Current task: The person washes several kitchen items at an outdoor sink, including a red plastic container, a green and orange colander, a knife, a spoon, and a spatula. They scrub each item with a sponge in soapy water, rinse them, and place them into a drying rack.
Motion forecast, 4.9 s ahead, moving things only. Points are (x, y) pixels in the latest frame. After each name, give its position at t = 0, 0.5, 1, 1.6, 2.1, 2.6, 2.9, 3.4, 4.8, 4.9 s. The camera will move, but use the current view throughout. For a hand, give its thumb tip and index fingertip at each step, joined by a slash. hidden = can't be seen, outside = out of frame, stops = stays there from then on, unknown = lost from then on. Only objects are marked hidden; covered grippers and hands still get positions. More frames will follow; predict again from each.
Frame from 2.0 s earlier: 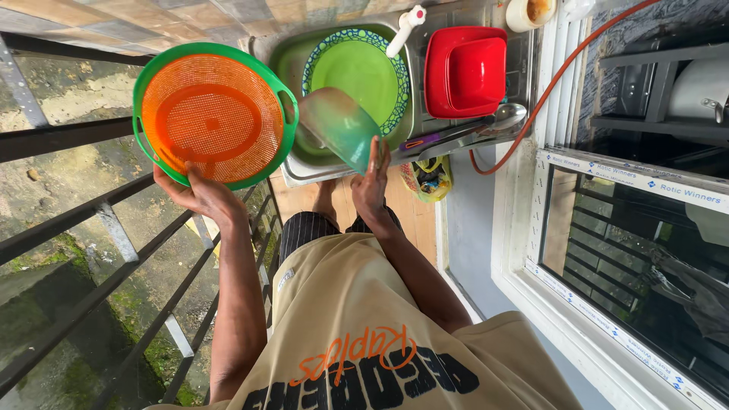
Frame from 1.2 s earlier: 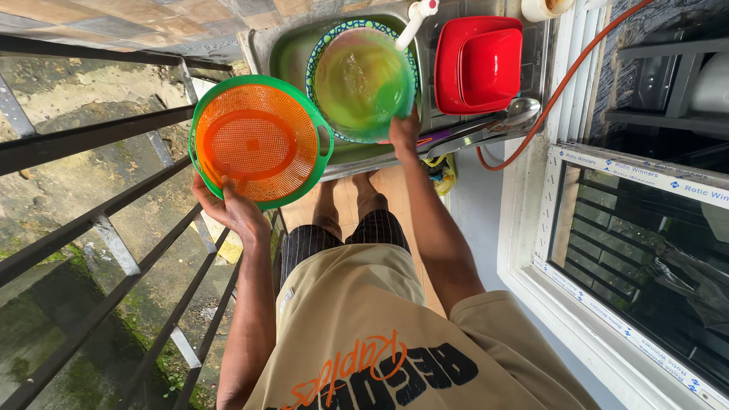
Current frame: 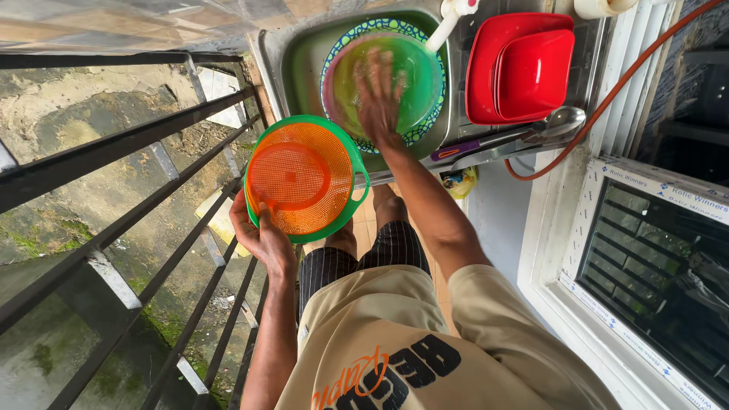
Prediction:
orange colander with green rim: (304, 179) (299, 180) (292, 177) (303, 180) (294, 176) (290, 183) (284, 183) (263, 179) (268, 175) (266, 173)
translucent pink and green bowl: (383, 87) (380, 89) (388, 90) (381, 88) (387, 92) (384, 96) (375, 95) (376, 116) (360, 106) (372, 115)
left hand: (261, 205)/(247, 190) (259, 210)/(245, 198) (252, 211)/(236, 201) (264, 210)/(248, 198) (253, 209)/(240, 198) (249, 216)/(234, 206) (243, 218)/(228, 208) (216, 222)/(194, 212) (219, 216)/(199, 205) (215, 214)/(195, 203)
right hand: (356, 98)/(356, 69) (336, 142)/(336, 124) (359, 152)/(366, 136) (344, 112)/(348, 99) (347, 169)/(345, 141) (354, 127)/(369, 104) (319, 137)/(325, 116) (399, 141)/(396, 132) (362, 144)/(360, 135) (384, 148)/(381, 139)

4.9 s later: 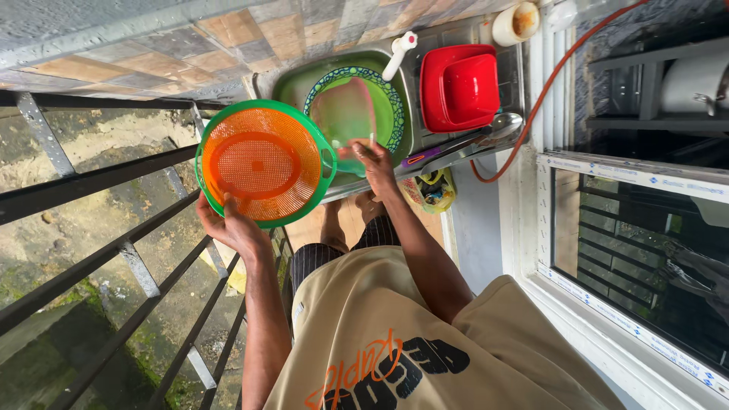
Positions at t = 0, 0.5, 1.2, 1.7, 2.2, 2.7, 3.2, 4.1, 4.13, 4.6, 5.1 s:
orange colander with green rim: (264, 163) (278, 141) (355, 132) (385, 111) (349, 123) (351, 146) (325, 157) (276, 177) (276, 176) (283, 183) (279, 182)
translucent pink and green bowl: (344, 123) (374, 128) (403, 126) (401, 124) (349, 120) (356, 136) (326, 152) (273, 174) (274, 174) (281, 181) (277, 179)
steel knife: (458, 154) (458, 154) (458, 154) (458, 154) (458, 154) (458, 154) (466, 159) (357, 118) (356, 118) (356, 131) (361, 133)
left hand: (228, 195)/(212, 188) (232, 182)/(219, 174) (314, 154)/(301, 151) (362, 158)/(350, 142) (336, 171)/(313, 153) (337, 189)/(318, 170) (311, 191)/(293, 178) (269, 216)/(253, 210) stops
right hand: (355, 147)/(353, 141) (397, 147)/(388, 144) (396, 189)/(387, 187) (435, 185)/(443, 185) (471, 154)/(482, 156) (462, 149)/(460, 156) (465, 161)/(466, 163) (366, 136)/(371, 127) (363, 133)/(367, 126) (340, 108)/(339, 114) (353, 133)/(349, 128)

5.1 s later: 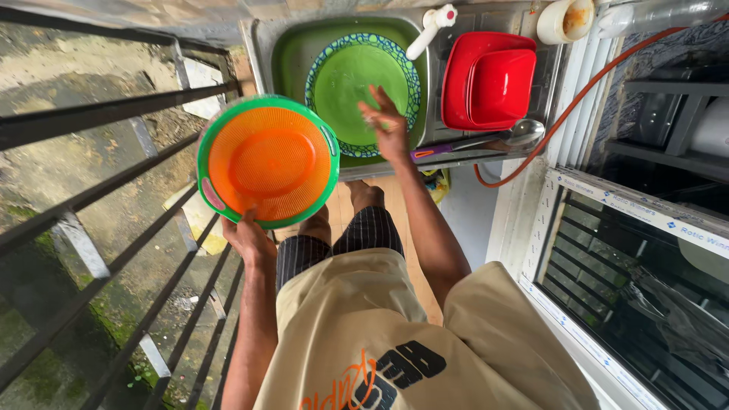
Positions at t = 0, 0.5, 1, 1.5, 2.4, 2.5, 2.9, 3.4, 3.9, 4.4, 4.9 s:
orange colander with green rim: (269, 162) (274, 162) (275, 167) (280, 171) (279, 165) (276, 165) (280, 169) (276, 168) (276, 167) (281, 164) (308, 150)
translucent pink and green bowl: (267, 158) (272, 158) (273, 163) (278, 166) (277, 161) (274, 160) (278, 165) (274, 163) (274, 163) (279, 159) (297, 146)
steel knife: (371, 117) (349, 102) (355, 93) (363, 109) (363, 103) (360, 103) (354, 95) (354, 89) (357, 101) (370, 130) (369, 120)
left hand: (251, 205)/(235, 194) (257, 206)/(241, 194) (258, 210)/(244, 197) (261, 211)/(247, 198) (259, 207)/(243, 193) (259, 207)/(245, 194) (261, 212)/(245, 199) (260, 210)/(244, 197) (259, 209)/(244, 198) (265, 206)/(250, 194) (271, 197)/(242, 168)
right hand: (364, 118)/(361, 112) (358, 116)/(359, 100) (351, 81)/(357, 79) (366, 59)/(364, 58) (352, 122)/(353, 114) (354, 124)/(354, 123) (346, 114)/(352, 113) (352, 102)/(361, 104) (347, 64)/(350, 75) (372, 73)/(380, 74) (370, 123)/(373, 122)

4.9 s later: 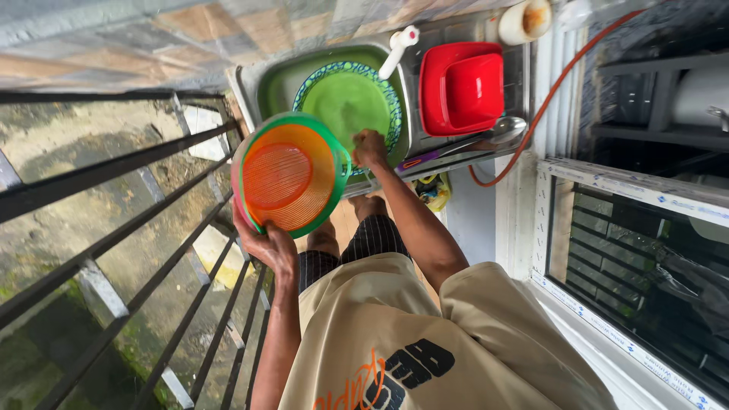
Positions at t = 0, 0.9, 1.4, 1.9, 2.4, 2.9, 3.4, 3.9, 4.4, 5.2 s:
orange colander with green rim: (293, 175) (341, 139) (394, 159) (414, 162) (361, 157) (332, 170) (300, 175) (280, 177) (292, 196) (288, 194)
translucent pink and green bowl: (282, 173) (322, 129) (396, 157) (415, 158) (364, 147) (333, 166) (298, 170) (278, 174) (290, 193) (286, 191)
steel knife: (354, 139) (418, 151) (432, 141) (450, 146) (376, 130) (343, 142) (308, 148) (285, 150) (298, 168) (294, 165)
large spoon with purple handle: (467, 143) (467, 143) (467, 143) (467, 143) (467, 143) (465, 145) (493, 143) (365, 145) (344, 131) (352, 141)
left hand: (265, 223)/(235, 200) (297, 170)/(282, 131) (357, 192)/(353, 170) (371, 183)/(370, 169) (332, 193)/(323, 173) (311, 215)/(294, 195) (281, 223)/(262, 204) (261, 223)/(245, 207) (270, 234)/(258, 220) (267, 230)/(255, 218)
right hand: (355, 141)/(358, 140) (414, 161)/(410, 159) (422, 161)/(421, 154) (445, 169)/(448, 158) (456, 156)/(451, 166) (445, 155)/(443, 161) (466, 193)/(471, 195) (370, 185)/(376, 187) (338, 122)/(346, 122) (344, 94)/(355, 84)

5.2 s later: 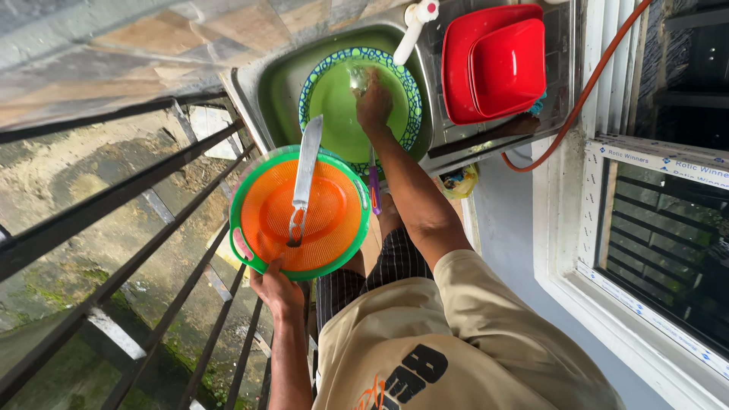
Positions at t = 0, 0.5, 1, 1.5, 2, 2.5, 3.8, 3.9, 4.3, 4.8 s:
large spoon with purple handle: (368, 137) (368, 133) (359, 130) (355, 128) (367, 138) (368, 131) (362, 125) (362, 125) (361, 136) (361, 133)
right hand: (355, 88)/(368, 75) (356, 75)/(362, 75) (356, 95)/(373, 79) (352, 87)/(368, 77) (350, 95)/(369, 77) (357, 123)/(359, 133) (357, 85)/(362, 68) (357, 84)/(360, 69) (354, 95)/(362, 82) (361, 102)/(364, 108)

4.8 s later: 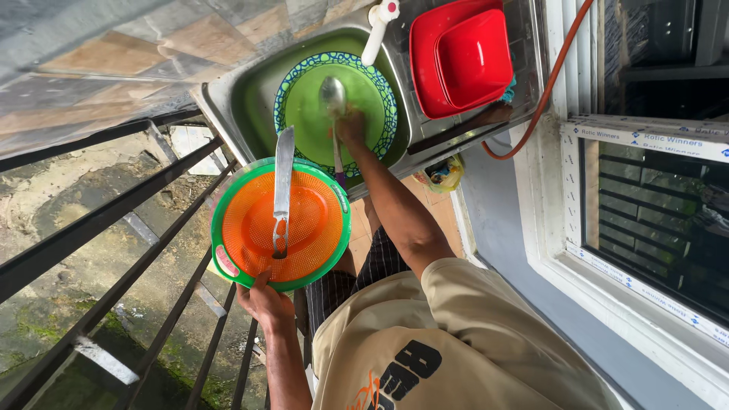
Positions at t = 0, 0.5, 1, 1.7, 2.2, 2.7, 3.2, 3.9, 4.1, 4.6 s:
orange colander with green rim: (280, 224) (273, 224) (276, 219) (278, 221) (280, 226) (277, 225) (261, 237) (258, 233) (257, 228) (290, 196)
translucent pink and green bowl: (279, 221) (272, 219) (274, 214) (276, 216) (279, 222) (275, 220) (257, 233) (256, 229) (254, 224) (286, 192)
steel knife: (282, 191) (274, 188) (278, 182) (279, 186) (281, 193) (278, 187) (258, 199) (258, 198) (255, 193) (292, 165)
large spoon with purple handle: (336, 134) (347, 156) (366, 105) (368, 121) (373, 124) (374, 122) (365, 130) (370, 132) (374, 132) (355, 160)
left hand: (267, 269)/(250, 255) (257, 273)/(238, 257) (260, 269)/(242, 254) (263, 272)/(245, 259) (263, 276)/(247, 263) (262, 278)/(241, 261) (250, 290)/(229, 277) (245, 288)/(227, 274) (243, 283)/(225, 269) (260, 247)/(243, 230)
right hand: (336, 104)/(340, 111) (342, 134)/(337, 134) (369, 88)/(363, 83) (362, 124)/(357, 119) (360, 122)/(356, 118) (365, 137)/(363, 132) (357, 129)/(354, 123) (356, 127)/(360, 123) (355, 133)/(356, 130) (374, 180)/(382, 171)

